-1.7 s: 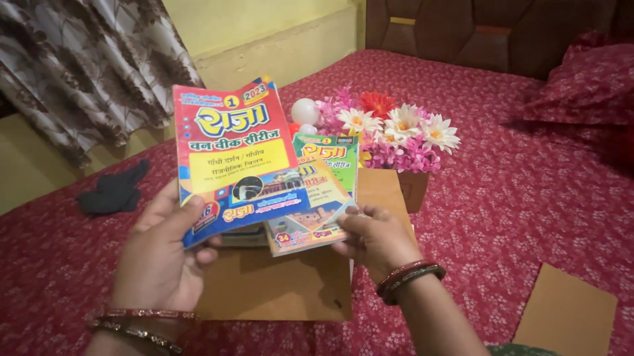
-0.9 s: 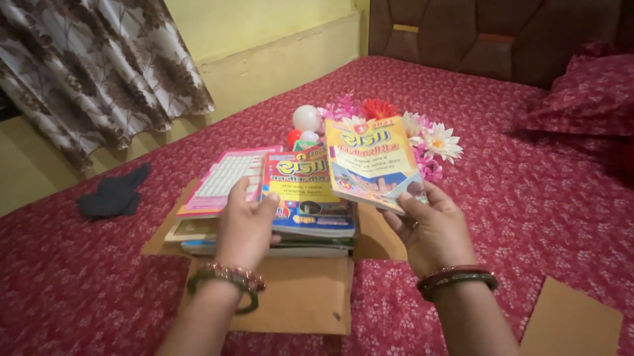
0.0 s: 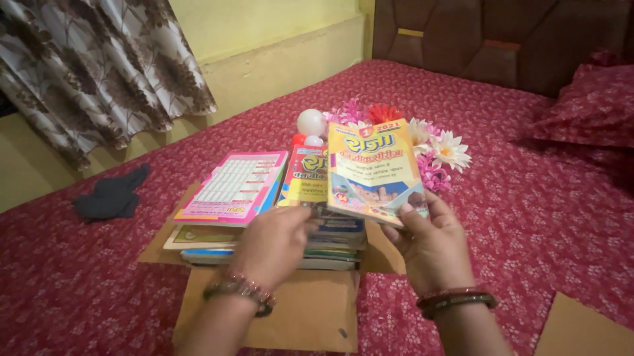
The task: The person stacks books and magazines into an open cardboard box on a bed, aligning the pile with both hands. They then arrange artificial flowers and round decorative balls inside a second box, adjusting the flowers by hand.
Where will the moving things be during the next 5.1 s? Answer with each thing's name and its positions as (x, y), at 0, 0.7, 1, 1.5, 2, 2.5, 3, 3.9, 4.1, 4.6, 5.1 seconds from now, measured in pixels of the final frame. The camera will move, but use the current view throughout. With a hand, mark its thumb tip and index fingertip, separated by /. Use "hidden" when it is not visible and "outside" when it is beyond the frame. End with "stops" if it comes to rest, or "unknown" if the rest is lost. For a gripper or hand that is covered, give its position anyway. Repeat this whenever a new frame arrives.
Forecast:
yellow book: (374, 171) (284, 174) (238, 187) (241, 183) stops
white and orange cardboard box of books: (297, 271) (297, 271) (297, 271) (297, 271) (273, 262) (270, 261) (268, 262) (267, 266) (258, 261) (263, 257) (269, 254)
left hand: (303, 226)/(307, 221) (244, 215)/(241, 196) (194, 201)/(199, 198) (263, 229)/(250, 200) (271, 229)/(259, 197) (151, 252)/(133, 271) (175, 216)/(180, 216) (164, 272)/(173, 254) (171, 258)/(180, 243) (202, 228)/(161, 219) (199, 241)/(149, 261)
right hand: (406, 208)/(409, 196) (328, 239)/(334, 199) (398, 210)/(409, 196) (425, 199)/(429, 194) (346, 230)/(371, 184) (356, 217)/(378, 184) (336, 228)/(368, 182) (342, 258)/(345, 250) (361, 239)/(353, 246) (335, 245)/(347, 236) (337, 249)/(349, 242)

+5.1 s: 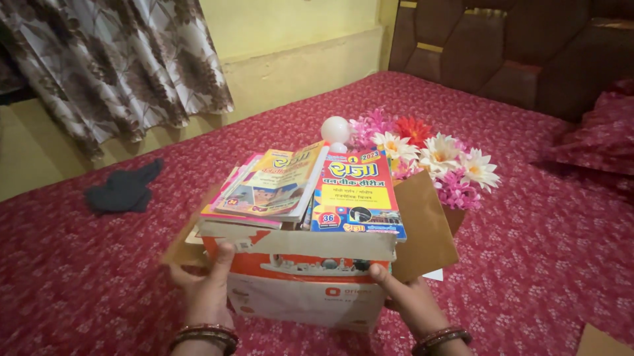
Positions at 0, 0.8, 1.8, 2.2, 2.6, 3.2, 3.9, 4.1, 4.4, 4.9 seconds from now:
red and blue book: (355, 192) (360, 194) (245, 179) (234, 181) (233, 175) (232, 166) stops
yellow book: (272, 182) (274, 183) (152, 191) (143, 197) (146, 189) (147, 184) (137, 176) (145, 172) stops
white and orange cardboard box of books: (302, 265) (298, 264) (184, 264) (178, 270) (182, 261) (182, 249) (177, 244) (188, 242) stops
large white paper card: (434, 275) (434, 275) (434, 275) (434, 275) (434, 275) (434, 275) (434, 275) (434, 275) (434, 275) (397, 247)
left hand: (232, 246)/(175, 261) (190, 244)/(206, 238) (201, 259)/(180, 261) (157, 266)/(112, 269) (146, 277)/(74, 278) (160, 273)/(86, 275) (195, 272)/(160, 284) (281, 269)/(267, 274) (349, 273)/(324, 254) (313, 195)/(282, 181)
right hand: (374, 265)/(381, 257) (362, 283)/(371, 256) (269, 266)/(266, 244) (267, 264)/(261, 248) (267, 257)/(277, 257) (265, 243)/(277, 239) (317, 247)/(316, 238) (381, 263)/(380, 253) (390, 275)/(402, 249) (369, 295)/(372, 265)

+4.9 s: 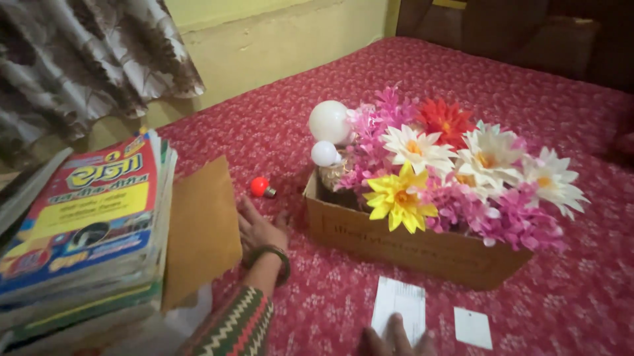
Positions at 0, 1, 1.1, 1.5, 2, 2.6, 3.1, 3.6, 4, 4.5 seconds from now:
brown cardboard box of flowers: (408, 247) (408, 247) (408, 247) (408, 247) (408, 247) (408, 247) (417, 252) (423, 265) (401, 322) outside
small red bulb: (261, 187) outside outside outside (280, 347) (324, 332) hidden hidden hidden hidden
large white paper card: (399, 309) (385, 316) (363, 334) outside outside (369, 355) (370, 318) (371, 306) (396, 334) (476, 271)
small white paper tag: (473, 327) (473, 327) (473, 327) (473, 327) (473, 327) (441, 338) hidden hidden hidden hidden
small white bulb: (324, 153) (324, 153) (324, 153) (324, 153) (324, 153) (324, 153) (326, 154) (321, 179) (284, 222) (242, 273)
large white bulb: (330, 122) (330, 122) (330, 122) (330, 122) (330, 122) (330, 122) (333, 122) (320, 143) (278, 178) (241, 215)
white artificial flower: (416, 150) (416, 150) (416, 150) (416, 150) (416, 150) (416, 150) (423, 152) (421, 172) (394, 209) (359, 260)
red artificial flower: (445, 124) (445, 124) (445, 124) (445, 124) (445, 124) (445, 124) (459, 123) (448, 133) (422, 163) (392, 207)
white artificial flower: (548, 183) (548, 183) (548, 183) (548, 183) (548, 183) (548, 183) (560, 186) (557, 184) (544, 214) (537, 246)
left hand: (284, 213)/(242, 196) outside/(294, 324) outside/(284, 329) outside outside/(295, 304) (346, 325)/(339, 325) (350, 235)/(339, 198) (344, 251)/(343, 237) (317, 302)/(320, 282) outside/(284, 347)
right hand: (361, 349)/(365, 305) outside/(357, 328) outside outside/(339, 343) (386, 298)/(394, 274) (418, 339)/(436, 302) (402, 298)/(382, 284) (383, 332)/(395, 295) (413, 324)/(412, 302) (508, 271)/(500, 248)

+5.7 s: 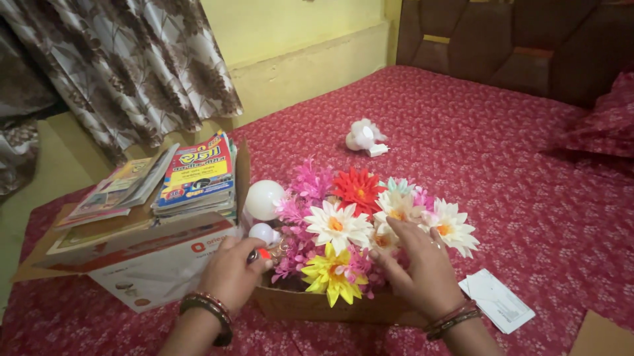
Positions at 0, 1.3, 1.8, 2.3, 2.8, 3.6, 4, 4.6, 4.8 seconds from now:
small red bulb: (262, 255) (262, 280) (265, 290) stops
large white bulb: (266, 200) (266, 200) (266, 200) (266, 200) (266, 200) (286, 192) (282, 201) (272, 211) (272, 211)
left hand: (269, 264)/(263, 247) (263, 286)/(254, 268) (270, 240)/(264, 216) (264, 240)/(264, 217) (272, 245)/(276, 229) (278, 211)/(281, 190) (282, 226)/(281, 198) (331, 281)/(341, 253) (328, 286)/(336, 267)
right hand: (378, 253)/(391, 217) (384, 245)/(390, 234) (385, 246)/(390, 236) (384, 245)/(391, 237) (385, 245)/(392, 237) (387, 245)/(393, 237) (395, 246)/(399, 234) (427, 239)/(427, 232) (427, 240)/(425, 233)

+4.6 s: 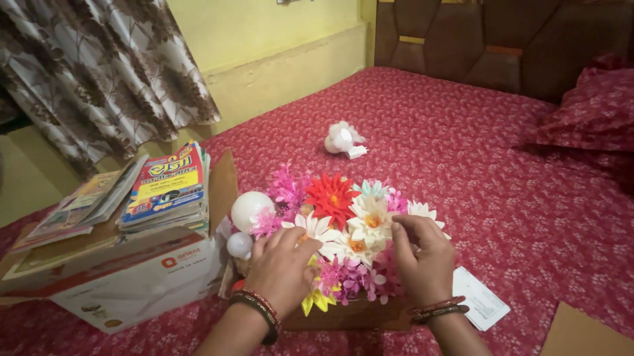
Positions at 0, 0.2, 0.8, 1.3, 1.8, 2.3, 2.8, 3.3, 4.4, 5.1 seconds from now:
white artificial flower: (312, 235) (312, 235) (315, 239) (318, 239) (361, 223) (377, 212) (390, 211) (408, 206) (393, 206) (342, 215)
red artificial flower: (332, 199) (332, 199) (332, 199) (332, 199) (332, 199) (336, 192) (331, 199) (314, 184) (334, 209) (340, 201)
left hand: (312, 271)/(321, 245) (309, 277)/(317, 259) (303, 225)/(308, 206) (309, 234)/(308, 226) (347, 198)/(346, 195) (337, 194)/(319, 162) (321, 194)/(320, 187) (300, 189)/(295, 176) (324, 207)/(311, 192) (329, 208)/(327, 201)
right hand: (397, 226)/(397, 220) (397, 226)/(396, 221) (396, 225)/(395, 222) (371, 227)/(373, 215) (370, 224)/(365, 211) (386, 218)/(385, 208) (396, 218)/(398, 200) (407, 213)/(397, 204) (401, 212)/(397, 210) (387, 220)/(384, 205)

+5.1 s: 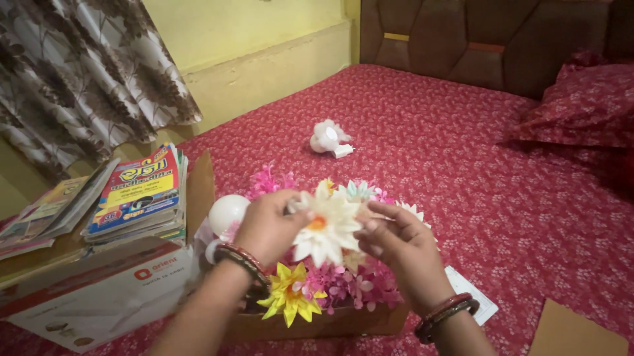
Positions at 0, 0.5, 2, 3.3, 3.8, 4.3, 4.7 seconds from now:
white artificial flower: (325, 224) (294, 222) (295, 242) (292, 246) stops
white artificial flower: (410, 215) (410, 215) (410, 215) (428, 200) (390, 198) (406, 254) (412, 258)
left hand: (312, 216)/(309, 208) (280, 218)/(284, 217) (325, 263)/(309, 233) (387, 200)/(371, 181) (367, 185)/(370, 186) (386, 240)/(381, 223) (387, 243)/(388, 234)
right hand: (374, 227)/(371, 210) (395, 216)/(390, 208) (442, 213)/(458, 198) (434, 203)/(441, 188) (441, 199)/(438, 187) (425, 214)/(422, 206) (428, 211)/(422, 203)

